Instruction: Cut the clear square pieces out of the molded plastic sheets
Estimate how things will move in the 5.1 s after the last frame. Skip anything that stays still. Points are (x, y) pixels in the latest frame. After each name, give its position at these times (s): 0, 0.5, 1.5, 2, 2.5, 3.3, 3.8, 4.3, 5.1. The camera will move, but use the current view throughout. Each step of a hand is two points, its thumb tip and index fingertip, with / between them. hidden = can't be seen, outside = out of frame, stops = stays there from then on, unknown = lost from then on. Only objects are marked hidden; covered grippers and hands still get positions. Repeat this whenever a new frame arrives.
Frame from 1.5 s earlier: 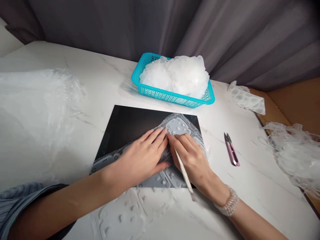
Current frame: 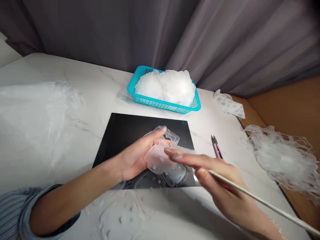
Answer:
white-handled craft knife: (260, 200) (210, 179) (223, 152) (203, 152) (208, 92) (228, 179) (230, 181) (200, 209) (293, 163)
clear molded plastic sheet: (142, 181) (142, 181) (142, 181) (142, 181) (142, 175) (138, 173) (138, 172) stops
clear square plastic piece: (159, 159) (164, 150) (154, 137) (161, 121) hidden hidden hidden hidden hidden
clear square plastic piece: (189, 154) (189, 154) (189, 154) (189, 154) (189, 154) (189, 154) (189, 154) (189, 154) (235, 141)
left hand: (167, 129)/(177, 144) (170, 154)/(172, 155) (155, 123)/(157, 121) (148, 115)/(156, 117) (144, 138)/(146, 139) (179, 182)/(184, 164) (177, 182)/(182, 165) (178, 182)/(181, 165) (176, 181)/(185, 164)
right hand: (197, 155)/(183, 153) (171, 147)/(191, 156) (177, 139)/(193, 141) (175, 124)/(195, 132) (196, 76)/(190, 88) (194, 164)/(187, 163) (195, 164)/(189, 165) (187, 173)/(179, 161) (258, 146)/(253, 145)

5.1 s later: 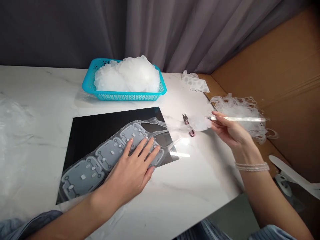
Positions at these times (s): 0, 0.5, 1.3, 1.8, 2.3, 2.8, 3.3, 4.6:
white-handled craft knife: (237, 119) (244, 161) (195, 138) (198, 152) (192, 159) (145, 99) (140, 102) (146, 145)
clear molded plastic sheet: (115, 167) (115, 175) stops
clear square plastic piece: (198, 115) (152, 160) (138, 140) (140, 148) (136, 146) (100, 85) hidden hidden
left hand: (153, 164)/(160, 147) (163, 148)/(167, 150) (146, 133)/(148, 129) (143, 134)/(154, 128) (140, 131)/(147, 125) (99, 107)/(112, 106) (120, 156)/(131, 147) (122, 168)/(126, 149)
right hand: (214, 114)/(212, 114) (195, 134)/(185, 146) (183, 126)/(194, 132) (154, 137)/(177, 138) (162, 132)/(180, 140) (119, 82)/(139, 92) (126, 88)/(134, 95) (121, 145)/(119, 146)

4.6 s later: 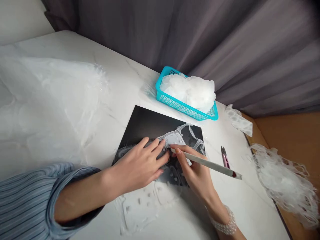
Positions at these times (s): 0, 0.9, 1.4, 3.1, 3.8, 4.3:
white-handled craft knife: (206, 163) (190, 182) (169, 181) (204, 197) (242, 187) (243, 184)
clear molded plastic sheet: (153, 173) (150, 173) (150, 168) (166, 176) stops
clear square plastic piece: (173, 140) (173, 140) (173, 140) (164, 159) (164, 153) (159, 148)
left hand: (163, 169)/(169, 153) (163, 167)/(165, 152) (161, 167)/(164, 150) (182, 162)/(183, 170) (184, 144)/(186, 138) (174, 135)/(178, 133)
right hand: (177, 150)/(170, 148) (173, 156)/(167, 150) (167, 155)/(160, 145) (186, 156)/(200, 168) (195, 151)/(216, 164) (202, 146)/(220, 163)

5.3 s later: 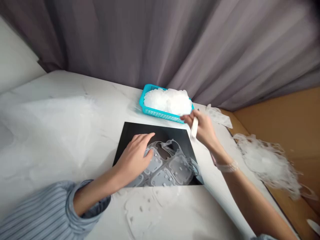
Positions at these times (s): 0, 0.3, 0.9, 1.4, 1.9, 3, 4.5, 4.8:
white-handled craft knife: (194, 127) (205, 168) (217, 158) (212, 186) (214, 190) (222, 165) (207, 154) (261, 179)
clear molded plastic sheet: (150, 179) (155, 177) (159, 176) (149, 174) (149, 173) (147, 170) (164, 165) (190, 157)
clear square plastic piece: (180, 168) (180, 168) (179, 166) (176, 162) (176, 162) (180, 159) hidden hidden
left hand: (151, 147)/(155, 134) (150, 148)/(151, 142) (159, 165)/(166, 159) (166, 186)/(176, 177) (166, 187)/(177, 179) (169, 190)/(173, 174) (136, 172)/(162, 162) (159, 131)/(172, 133)
right hand: (183, 116)/(191, 121) (192, 157)/(203, 160) (214, 146)/(212, 150) (182, 175)/(175, 172) (183, 178)/(176, 178) (196, 161)/(189, 157) (191, 145)/(198, 146) (215, 151)/(233, 159)

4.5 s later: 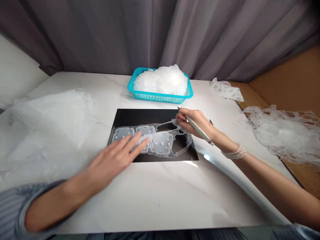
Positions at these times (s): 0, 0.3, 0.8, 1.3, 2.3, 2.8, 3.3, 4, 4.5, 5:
white-handled craft knife: (197, 128) (243, 142) (208, 161) (181, 158) (156, 130) (170, 129) (252, 146) (176, 117) (179, 163) (175, 153)
clear molded plastic sheet: (147, 141) (161, 126) (155, 132) (153, 130) (151, 134) (144, 127) (144, 110) (146, 124) (142, 126) (143, 126)
clear square plastic piece: hidden hidden hidden hidden hidden hidden (94, 163) (139, 141) (146, 138) (146, 138)
left hand: (122, 149)/(149, 139) (134, 108)/(150, 109) (125, 131)/(142, 127) (140, 164)/(147, 153) (115, 126)/(113, 109) (116, 121)/(121, 113) (96, 59)/(108, 58) (127, 102)/(130, 101) (112, 117)/(119, 109) (129, 157)/(134, 145)
right hand: (181, 122)/(187, 121) (195, 121)/(215, 127) (183, 144)/(191, 145) (156, 141)/(156, 134) (139, 127)/(150, 122) (144, 119)/(162, 118) (177, 105)/(217, 108) (160, 112)/(171, 113) (174, 148)/(174, 155) (153, 134)/(147, 129)

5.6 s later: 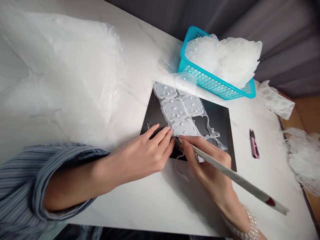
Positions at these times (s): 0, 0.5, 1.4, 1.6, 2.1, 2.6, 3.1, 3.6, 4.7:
white-handled craft knife: (231, 174) (207, 199) (180, 186) (174, 185) (296, 143) outside (255, 138) (239, 130) (234, 118)
clear molded plastic sheet: (182, 113) (185, 113) (186, 112) (186, 112) (194, 113) (218, 108) stops
clear square plastic piece: (185, 129) (185, 129) (185, 129) (185, 129) (223, 125) (231, 127) (190, 132) (192, 132) (188, 123)
left hand: (164, 152)/(175, 141) (162, 151)/(175, 140) (163, 152)/(170, 139) (163, 152)/(170, 139) (165, 154)/(177, 138) (216, 115)/(214, 139) (211, 136)/(207, 133) (218, 137)/(211, 127) (218, 123)/(206, 121)
right hand: (186, 142)/(179, 141) (184, 155)/(177, 148) (181, 150)/(173, 139) (175, 149)/(169, 138) (261, 131)/(261, 126) (316, 140)/(284, 130) (258, 124)/(234, 136) (222, 143)/(220, 148) (222, 122)/(214, 132)

